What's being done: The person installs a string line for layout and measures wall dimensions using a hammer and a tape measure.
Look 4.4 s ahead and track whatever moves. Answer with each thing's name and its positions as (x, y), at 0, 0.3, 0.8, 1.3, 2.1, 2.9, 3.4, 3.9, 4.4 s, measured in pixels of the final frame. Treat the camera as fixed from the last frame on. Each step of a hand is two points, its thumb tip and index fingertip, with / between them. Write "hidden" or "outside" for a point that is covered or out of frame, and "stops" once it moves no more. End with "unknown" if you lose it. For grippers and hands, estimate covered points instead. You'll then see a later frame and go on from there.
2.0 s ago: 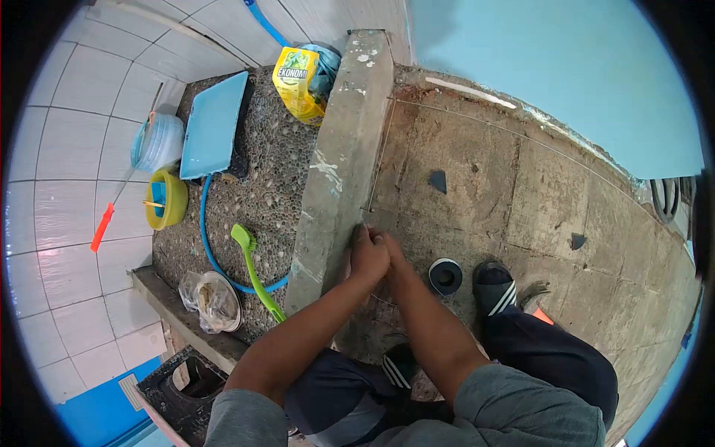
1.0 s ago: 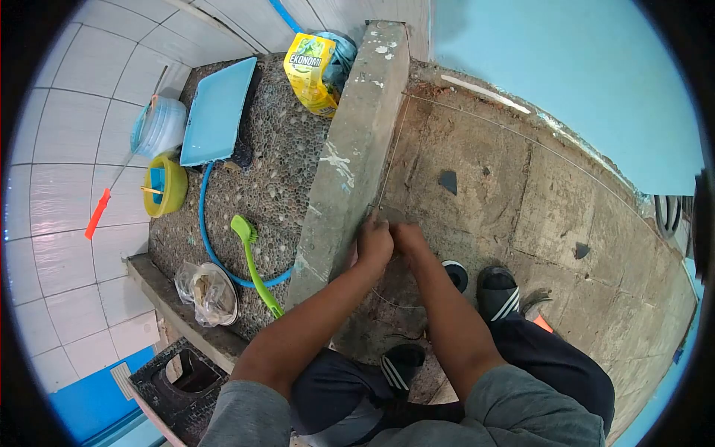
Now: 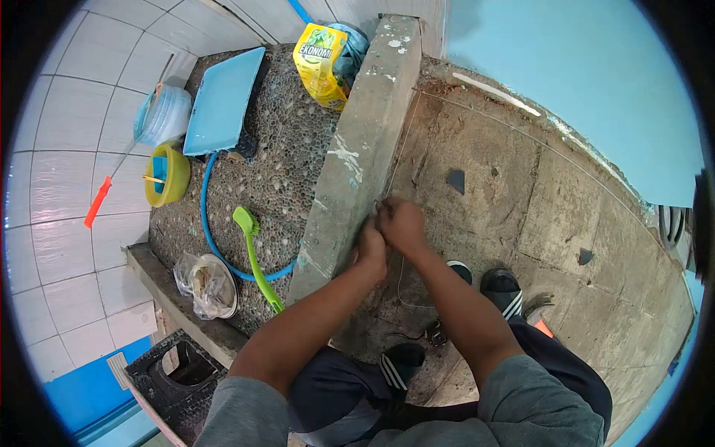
white string line: (381, 209) (383, 216) (387, 202) (383, 213) (382, 205) (396, 204) (390, 197) (387, 201) (387, 205)
left hand: (374, 218)/(388, 215) (372, 216)/(385, 217) (381, 212)/(384, 210) (370, 216)/(384, 217) (372, 219)/(386, 218) (391, 206)/(395, 204) stops
right hand: (379, 207)/(385, 208) (380, 220)/(381, 222) (394, 198)/(394, 194) (382, 217)/(384, 217) (381, 212)/(384, 209) (406, 206)/(408, 207) (410, 191)/(405, 189) (393, 202)/(394, 200) (395, 206)/(393, 204)

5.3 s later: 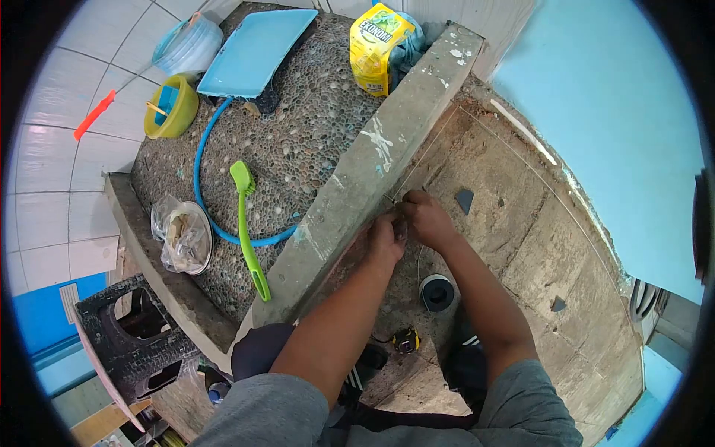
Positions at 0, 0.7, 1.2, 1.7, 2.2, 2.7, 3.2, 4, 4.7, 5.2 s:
white string line: (398, 203) (397, 202) (395, 202) (399, 200) (400, 200) (403, 192) (412, 198) (396, 202) (401, 191) (407, 190)
left hand: (396, 212)/(396, 210) (394, 212)/(392, 208) (394, 209)/(395, 207) (399, 206)/(401, 206) (399, 205)/(400, 202) (397, 207)/(399, 203) (400, 199)/(404, 196) (418, 217)/(420, 221) (398, 196)/(390, 201) (404, 191)/(403, 193)
right hand: (409, 216)/(400, 208) (406, 210)/(403, 205) (402, 209)/(402, 205) (408, 196)/(412, 193) (410, 185)/(413, 182) (429, 180)/(429, 179) (433, 200)/(437, 196) (402, 204)/(404, 204) (404, 186)/(407, 189) (406, 186)/(406, 191)

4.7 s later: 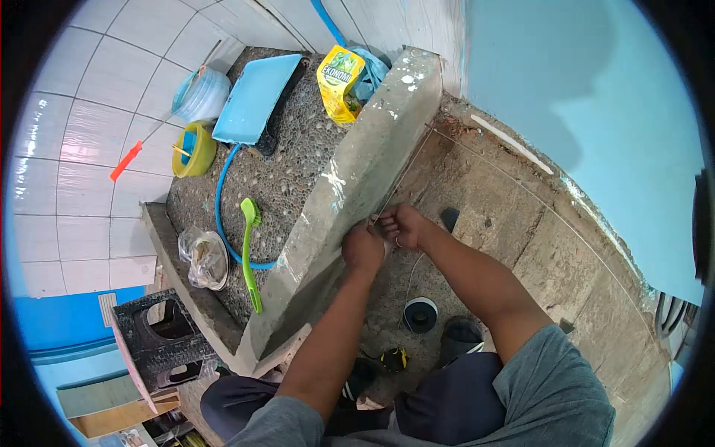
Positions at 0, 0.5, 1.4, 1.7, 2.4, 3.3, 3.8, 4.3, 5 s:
white string line: (378, 220) (381, 218) (376, 235) (375, 230) (375, 224) (383, 231) (384, 227) (385, 231) (398, 251)
left hand: (372, 225)/(368, 229) (373, 221)/(376, 222) (369, 238)/(372, 238) (370, 240)/(373, 237) (369, 231)/(370, 226) (366, 228)/(371, 227) (366, 226)/(370, 228) (370, 231)/(375, 228) (375, 233)/(381, 229)
right hand: (383, 214)/(384, 217) (384, 214)/(382, 219) (372, 230)/(375, 236) (378, 230)/(381, 228) (381, 227)/(383, 225) (400, 234)/(399, 232) (402, 226)/(403, 221) (413, 239)/(405, 232) (416, 260)/(416, 255)

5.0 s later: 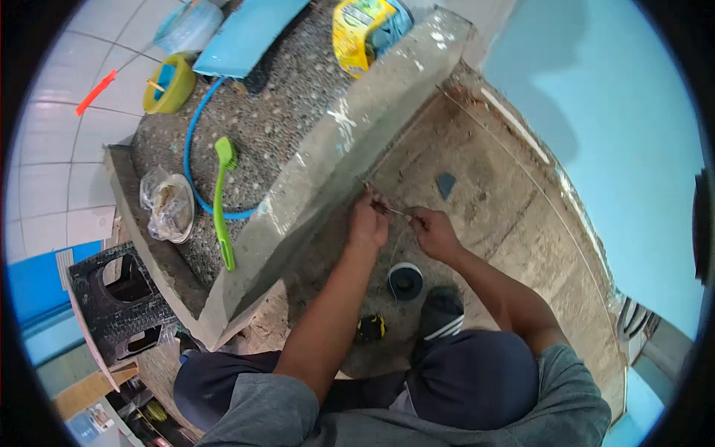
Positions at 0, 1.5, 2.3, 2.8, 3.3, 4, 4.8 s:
black spool of white string: (404, 282) (404, 282) (403, 283) (375, 309) (388, 398) outside hidden
white string line: (392, 210) (408, 225) (397, 220) (372, 271) (358, 385) hidden hidden
black and yellow tape measure: (371, 327) (515, 338) hidden hidden hidden hidden hidden
claw hammer with orange handle: hidden (508, 358) (483, 368) outside outside outside hidden
left hand: (368, 188)/(374, 185) (426, 252)/(417, 246) (405, 279)/(405, 271) (373, 328)/(357, 321) (383, 423)/(375, 409) outside unknown
right hand: (413, 222)/(412, 216) (531, 317)/(511, 331) (481, 374)/(481, 372) outside outside outside unknown

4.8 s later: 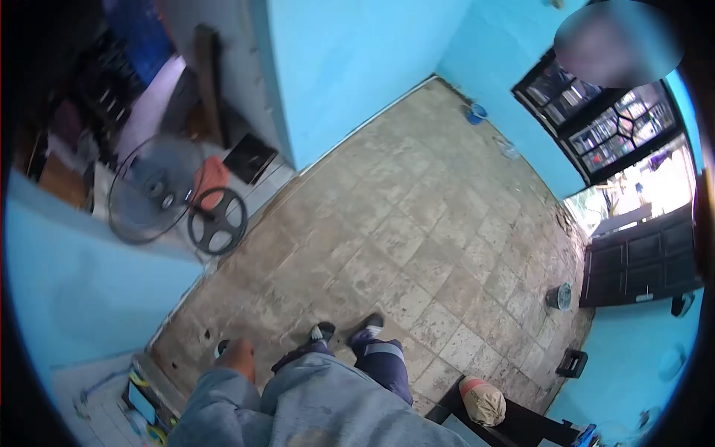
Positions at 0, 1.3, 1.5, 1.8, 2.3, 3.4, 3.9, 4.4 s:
black spool of white string: (222, 349) (406, 157) (429, 138) (472, 116) (460, 113) (452, 121) (453, 111) (453, 108)
black and yellow tape measure: hidden hidden hidden (565, 162) (538, 115) hidden hidden hidden
claw hammer with orange handle: hidden (547, 199) (554, 186) (558, 152) (530, 108) hidden hidden hidden
left hand: (247, 359)/(246, 354) (430, 168)/(421, 172) (448, 149)/(439, 153) (487, 125)/(479, 129) (460, 109)/(459, 118) (452, 121)/(456, 119) (453, 110)/(457, 112) (460, 107)/(461, 112)
right hand: (429, 400)/(436, 399) (544, 202)/(547, 206) (550, 187)/(552, 191) (558, 155)/(559, 158) (532, 112)/(534, 113) (489, 138)/(491, 138) (485, 128)/(487, 129) (489, 112)/(491, 113)

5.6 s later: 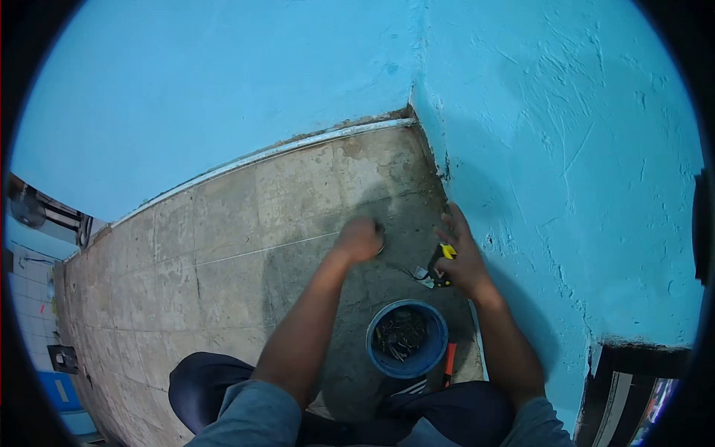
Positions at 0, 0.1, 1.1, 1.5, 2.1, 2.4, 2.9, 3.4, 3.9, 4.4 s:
black and yellow tape measure: (442, 261) (435, 258) (476, 318) (506, 347) (485, 302) (479, 299) (486, 299) (485, 301) (480, 305) (480, 312)
left hand: (392, 239)/(385, 236) (410, 231)/(402, 232) (430, 179)/(430, 186) (402, 171)/(395, 156) (427, 174)/(419, 159) (437, 239)/(435, 224) (443, 240)/(440, 216) (443, 217)/(437, 191) (431, 191)/(427, 173) (428, 186)/(425, 176)
right hand: (440, 266)/(454, 206) (433, 261)/(451, 201) (473, 303)/(470, 307) (497, 341)/(499, 344) (479, 292)/(478, 300) (477, 290)/(477, 299) (483, 289)/(485, 299) (481, 293)/(483, 301) (478, 295)/(480, 303) (478, 301)/(478, 309)

